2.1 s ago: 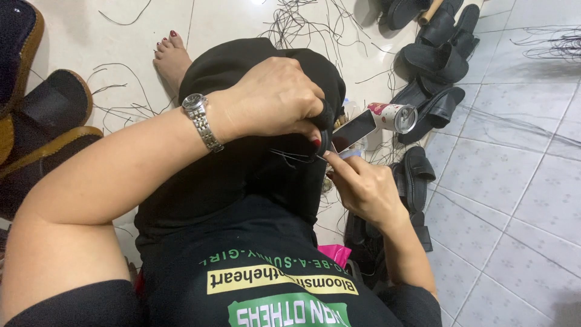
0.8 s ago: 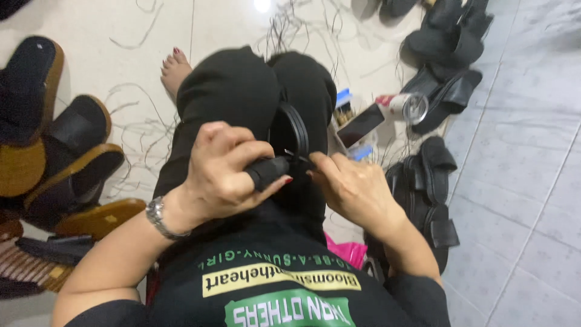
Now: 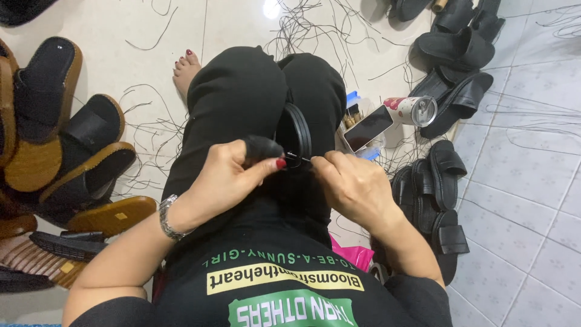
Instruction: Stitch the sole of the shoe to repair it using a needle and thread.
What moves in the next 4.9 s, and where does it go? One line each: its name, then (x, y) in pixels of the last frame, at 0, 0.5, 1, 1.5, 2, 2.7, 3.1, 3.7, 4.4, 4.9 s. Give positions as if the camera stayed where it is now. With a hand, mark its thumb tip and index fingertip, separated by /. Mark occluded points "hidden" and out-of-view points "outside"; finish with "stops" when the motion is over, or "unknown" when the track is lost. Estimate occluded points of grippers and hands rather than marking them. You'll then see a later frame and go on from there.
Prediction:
black sandal with black sole: (294, 134) (295, 132) (301, 138) (301, 140) (293, 141) (283, 119) (285, 130) (285, 130) (285, 130) (296, 129)
wooden-handled stitching awl: (318, 164) (360, 192) (359, 175) (354, 167) (513, 179) (299, 146) (321, 173) (330, 182) (328, 175) (335, 177)
black stitching thread: (290, 159) (316, 167) (320, 172) (306, 169) (277, 154) (246, 139) (288, 160) (290, 162) (241, 148) (192, 145)
left hand: (280, 167)/(284, 157) (289, 163)/(295, 133) (300, 165)/(302, 134) (283, 174)/(275, 166) (60, 92)/(39, 110) (261, 186)/(257, 189) (276, 152)/(252, 165) (277, 148)/(249, 161) (95, 101)/(58, 114) (300, 163)/(277, 142)
right hand: (324, 169)/(314, 160) (335, 192)/(333, 171) (329, 186)/(331, 187) (332, 176)/(324, 172) (555, 173)/(545, 182) (286, 137)/(281, 114) (297, 165)/(297, 166) (301, 172)/(299, 170) (330, 176)/(305, 161) (339, 186)/(313, 156)

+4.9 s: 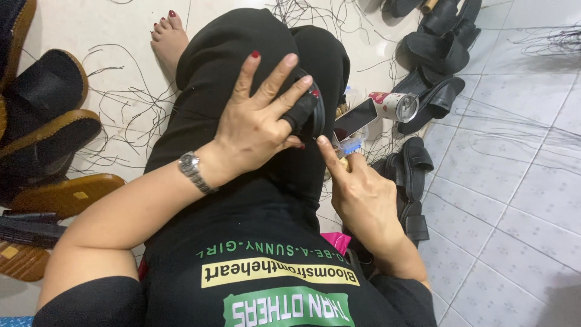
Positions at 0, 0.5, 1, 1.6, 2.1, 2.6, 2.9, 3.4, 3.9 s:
wooden-handled stitching awl: (342, 162) (337, 151) (335, 147) (330, 147) (323, 146) (328, 155) (321, 153) (318, 153) (357, 189)
black stitching thread: (191, 118) (191, 118) hidden hidden hidden (284, 145) (210, 126) (296, 146) (318, 159)
left hand: (305, 145)/(285, 121) (305, 106)/(290, 126) (313, 140)/(290, 127) (312, 141)/(284, 129) (317, 135)/(280, 126) (285, 161)/(263, 163) (291, 163)/(269, 164) (289, 161)/(297, 151) (286, 146)/(295, 129)
right hand: (344, 171)/(323, 139) (333, 154)/(324, 136) (332, 158)/(325, 141) (333, 150)/(324, 137) (322, 147)/(317, 137) (324, 164)/(320, 148) (315, 163)/(318, 152) (316, 160)/(315, 149) (353, 199)/(352, 168)

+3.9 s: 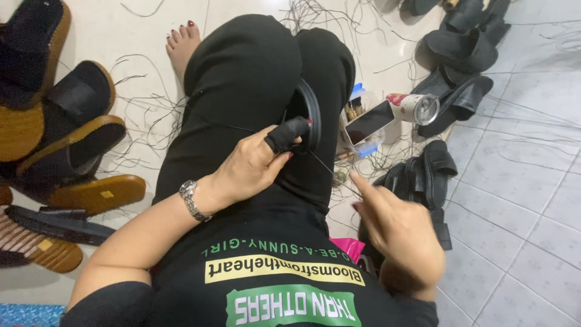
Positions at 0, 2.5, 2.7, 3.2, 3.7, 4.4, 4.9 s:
wooden-handled stitching awl: (361, 196) (341, 181) (327, 175) (334, 165) (339, 175) (347, 168) (333, 159)
black stitching thread: (323, 164) (300, 157) (295, 157) (303, 141) (199, 108) (197, 119) hidden
left hand: (289, 152)/(298, 135) (285, 155)/(258, 159) (290, 146)/(261, 153) (291, 129)/(263, 149) (73, 70)/(33, 76) (311, 157)/(286, 140) (310, 154)/(286, 139)
right hand: (358, 206)/(356, 175) (320, 171)/(329, 148) (302, 165)/(303, 167) (308, 152)/(308, 156) (339, 188)/(325, 164) (352, 181)/(324, 148) (332, 166)/(320, 149)

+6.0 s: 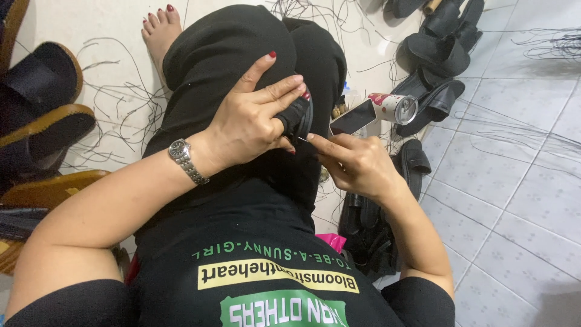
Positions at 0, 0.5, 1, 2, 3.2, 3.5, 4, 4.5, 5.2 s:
black sandal with black sole: (300, 116) (301, 124) (301, 124) (309, 122) (295, 120) (295, 120) (297, 115) (289, 123) (304, 119)
wooden-handled stitching awl: (320, 148) (316, 165) (333, 180) (358, 174) (320, 173) (326, 163) (314, 162) (333, 178) (337, 173)
black stitching thread: hidden (286, 151) (299, 162) (317, 160) (291, 155) (295, 142) (278, 144) (196, 115) hidden
left hand: (307, 144)/(273, 129) (276, 190)/(281, 179) (287, 169)/(293, 156) (301, 158)/(291, 148) (287, 146)/(263, 151) (284, 135)/(265, 142) (271, 146)/(259, 160) (85, 86)/(49, 97) (298, 155)/(279, 142)
right hand: (322, 152)/(312, 137) (317, 175)/(310, 159) (341, 195)/(321, 172) (330, 177)/(333, 178) (294, 162)/(295, 164) (299, 148)/(301, 155) (294, 157)/(298, 143) (326, 191)/(314, 169) (338, 185)/(315, 153)

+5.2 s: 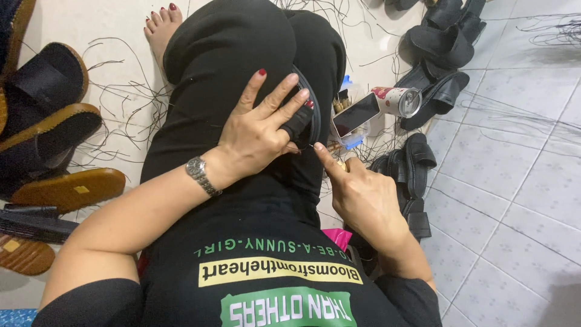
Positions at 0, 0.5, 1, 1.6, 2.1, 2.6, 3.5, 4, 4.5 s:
black sandal with black sole: (306, 111) (307, 111) (301, 114) (307, 120) (307, 120) (299, 117) (297, 122) (292, 116) (292, 116)
wooden-handled stitching awl: (340, 164) (331, 156) (323, 157) (318, 168) (338, 175) (348, 190) (349, 172) (383, 189) (335, 180)
black stitching thread: hidden hidden hidden (281, 128) (305, 159) (308, 174) (314, 170) (274, 167) (300, 157)
left hand: (300, 148)/(281, 135) (302, 147)/(279, 132) (306, 136)/(276, 133) (272, 187)/(275, 172) (291, 168)/(295, 154) (292, 157)/(294, 138) (285, 164)/(274, 164) (201, 98)/(184, 94) (282, 156)/(261, 157)
right hand: (340, 177)/(317, 146) (326, 165)/(318, 143) (324, 167)/(314, 147) (320, 177)/(310, 159) (335, 191)/(326, 168) (315, 191)/(319, 183) (328, 177)/(326, 173) (397, 156)/(401, 158) (318, 170)/(324, 149)

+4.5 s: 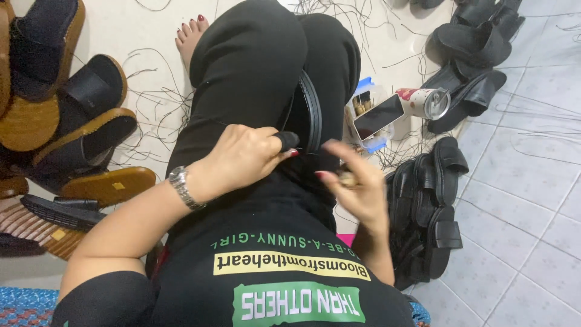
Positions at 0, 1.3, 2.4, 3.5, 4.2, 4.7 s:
black sandal with black sole: (304, 113) (304, 113) (316, 115) (309, 116) (306, 120) (304, 124)
wooden-handled stitching awl: (346, 179) (344, 162) (337, 158) (327, 165) (355, 193) (348, 187)
black stitching thread: (309, 155) (261, 147) hidden (298, 156) (316, 182) (310, 182)
left hand: (291, 154)/(271, 155) (196, 106)/(140, 101) (316, 153)/(292, 137) (291, 166)/(293, 153) (302, 163)/(303, 143) (300, 164)/(303, 143)
right hand: (329, 170)/(335, 148) (348, 167)/(320, 150) (337, 169)/(330, 146) (331, 174)/(322, 162) (322, 193)/(327, 189) (326, 193)/(328, 196)

